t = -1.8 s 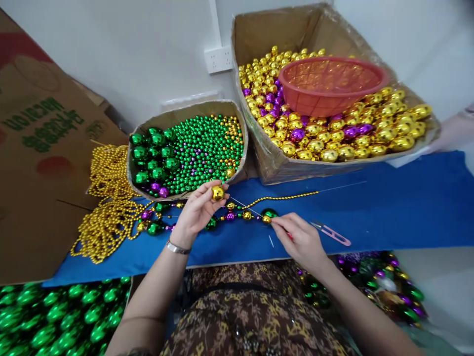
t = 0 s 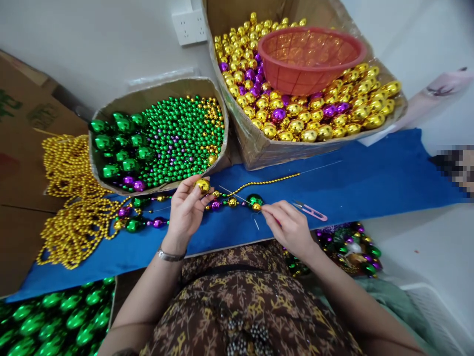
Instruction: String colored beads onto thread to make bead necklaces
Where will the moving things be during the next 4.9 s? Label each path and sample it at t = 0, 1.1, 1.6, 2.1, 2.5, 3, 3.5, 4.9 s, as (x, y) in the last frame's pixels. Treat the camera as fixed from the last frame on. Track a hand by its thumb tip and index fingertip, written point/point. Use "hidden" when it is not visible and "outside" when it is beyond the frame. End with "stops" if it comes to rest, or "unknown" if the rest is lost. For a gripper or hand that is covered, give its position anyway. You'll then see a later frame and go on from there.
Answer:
large gold bead: (203, 185) (199, 191) (212, 199) (240, 201) (260, 176) (265, 183) (247, 189) (200, 156)
long beading needle: (237, 197) (226, 202) (233, 206) (224, 196) (251, 165) (256, 170) (234, 180) (244, 181)
small gold bead: (256, 207) (249, 208) (247, 210) (249, 207) (268, 184) (274, 189) (258, 196) (259, 194)
left hand: (200, 187)/(200, 177) (198, 194)/(199, 183) (217, 203)/(212, 187) (208, 188)/(210, 177) (193, 165)/(190, 162) (193, 161)/(190, 161) (200, 162)/(202, 158) (150, 182)/(142, 183)
right hand: (266, 212)/(259, 208) (259, 211)/(254, 208) (257, 213)/(252, 211) (256, 212)/(250, 210) (276, 193)/(271, 192) (278, 194)/(274, 194) (267, 200)/(261, 200) (268, 200)/(264, 200)

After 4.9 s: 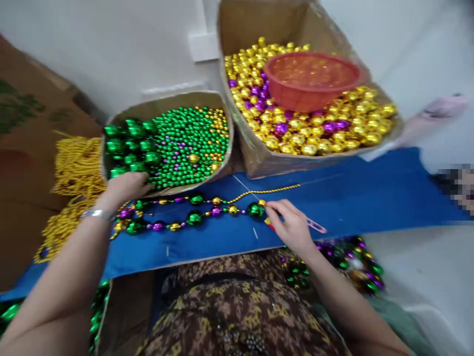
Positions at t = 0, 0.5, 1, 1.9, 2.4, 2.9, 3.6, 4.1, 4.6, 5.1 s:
long beading needle: (248, 190) (247, 192) (258, 186) (241, 208) (242, 210) (241, 211) (241, 191) (234, 195) (237, 198) (265, 194)
small gold bead: (262, 204) (263, 205) (274, 202) (256, 218) (252, 218) (247, 214) (259, 212) (257, 214) (259, 216) hidden
large purple bead: hidden (186, 172) (218, 188) (217, 190) (226, 197) (231, 204) (251, 205) (247, 207) (250, 208) (272, 199)
small green bead: hidden hidden hidden hidden hidden hidden hidden (213, 179) (224, 188) hidden
left hand: (158, 186)/(150, 185) (183, 169)/(185, 163) (215, 181)/(219, 175) (207, 180)/(219, 185) (221, 193)/(225, 191) (233, 204)/(234, 196) (200, 177)/(205, 175) (212, 178)/(214, 174) (226, 187)/(226, 180) (270, 191)/(267, 187)
right hand: (271, 210)/(266, 209) (269, 211)/(265, 211) (281, 207)/(275, 206) (265, 223)/(258, 221) (260, 223)/(254, 222) (255, 220)/(249, 215) (263, 216)/(261, 205) (262, 219)/(256, 209) (266, 219)/(258, 208) (276, 207)/(273, 198)

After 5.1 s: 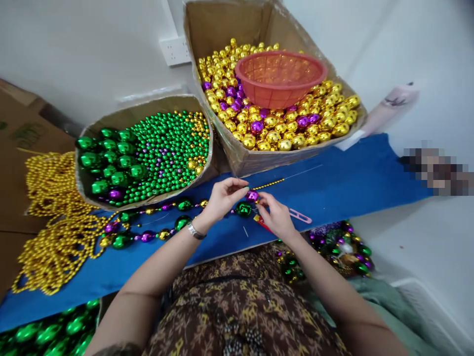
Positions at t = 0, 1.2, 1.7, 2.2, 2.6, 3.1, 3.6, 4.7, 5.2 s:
long beading needle: (247, 192) (282, 183) (318, 177) (312, 196) (314, 201) (318, 209) stops
large purple bead: (253, 197) (256, 201) (252, 203) (248, 192) (244, 198) (235, 200) (231, 209) (224, 215) (205, 216)
small green bead: hidden hidden hidden (249, 186) (239, 193) (229, 194) hidden hidden hidden
green, purple and gold bead necklace: (181, 224) (180, 225) (185, 222) (214, 219) (218, 224) (197, 224) (185, 251) (185, 234) (141, 272)
left hand: (249, 189)/(247, 185) (268, 195)/(267, 197) (259, 193)/(257, 197) (255, 177)/(252, 181) (251, 167)/(245, 173) (237, 167)/(231, 173) (251, 188)/(247, 192) unknown
right hand: (259, 204)/(255, 195) (289, 179)/(289, 181) (341, 167)/(332, 177) (321, 181)/(322, 187) (299, 179)/(295, 175) (296, 176)/(293, 177) (248, 181)/(231, 177) (140, 207)/(141, 201) (229, 191)/(228, 190)

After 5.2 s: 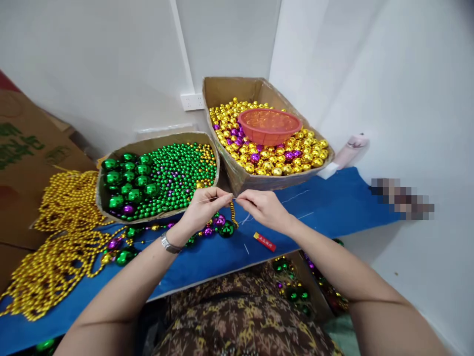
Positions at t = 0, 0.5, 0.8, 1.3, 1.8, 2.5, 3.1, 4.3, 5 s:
large purple bead: (219, 221) (217, 216) (217, 218) (216, 221) (222, 215) (229, 208) hidden (189, 171) (166, 183)
small green bead: hidden hidden hidden hidden hidden (224, 204) hidden (190, 156) hidden
green, purple and gold bead necklace: (190, 240) (186, 240) (190, 243) (189, 241) (190, 243) (189, 241) (190, 242) (170, 244) (153, 261)
left hand: (234, 196)/(231, 203) (227, 202)/(229, 199) (231, 205)/(239, 202) (230, 204)/(234, 202) (230, 208)/(238, 204) (208, 205)/(210, 209) (212, 190)/(210, 198) (165, 118)/(169, 136) (133, 131)/(135, 152)
right hand: (238, 201)/(236, 202) (243, 224)/(239, 229) (233, 200)/(228, 208) (238, 216)/(239, 219) (231, 207)/(227, 213) (241, 204)/(241, 212) (267, 177)/(263, 187) (201, 156)/(213, 156) (178, 163)/(201, 166)

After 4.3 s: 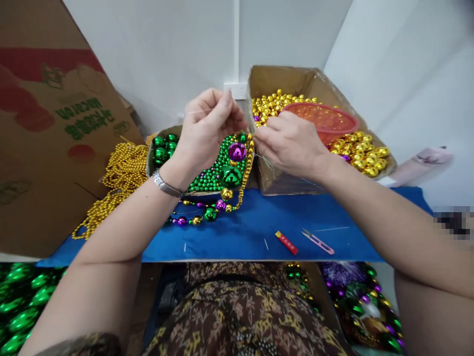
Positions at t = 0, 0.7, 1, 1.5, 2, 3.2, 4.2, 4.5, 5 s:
large purple bead: (237, 152) (218, 159) (218, 165) (219, 184) (230, 191) (239, 211) (241, 209) (243, 211) hidden
small green bead: (241, 137) hidden hidden hidden hidden hidden hidden hidden (247, 197)
green, purple and gold bead necklace: (210, 214) (199, 223) (201, 227) (196, 233) (207, 226) (208, 229) (210, 225) stops
left hand: (230, 96)/(232, 113) (208, 103)/(203, 123) (208, 120)/(203, 139) (203, 149)/(203, 166) (229, 169)/(227, 181) (247, 194)/(239, 201) (252, 187)/(246, 197) (253, 188)/(248, 196) (244, 176)/(241, 185)
right hand: (251, 139)/(258, 142) (230, 142)/(246, 149) (230, 154)/(246, 157) (231, 171)/(246, 176) (236, 187)/(247, 185) (246, 195)/(244, 197) (254, 195)/(251, 189) (254, 191)/(253, 193) (250, 214)/(249, 218)

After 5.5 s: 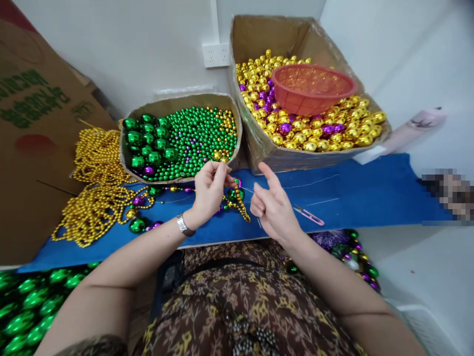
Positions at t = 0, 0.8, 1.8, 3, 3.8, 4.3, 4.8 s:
large purple bead: hidden hidden (232, 195) (224, 193) (224, 200) stops
green, purple and gold bead necklace: (221, 208) (215, 211) (212, 213) (205, 209) (204, 211) (202, 209) (195, 214)
left hand: (226, 163)/(228, 171) (232, 169)/(232, 178) (232, 182)/(230, 191) (217, 188)/(218, 185) (220, 189)/(221, 172) (219, 194)/(219, 166) (215, 188)/(214, 167)
right hand: (250, 188)/(256, 166) (247, 185)/(249, 184) (236, 194)/(231, 190) (228, 185)/(228, 188) (227, 185)/(226, 191) (222, 186)/(221, 189) (221, 186)/(225, 190)

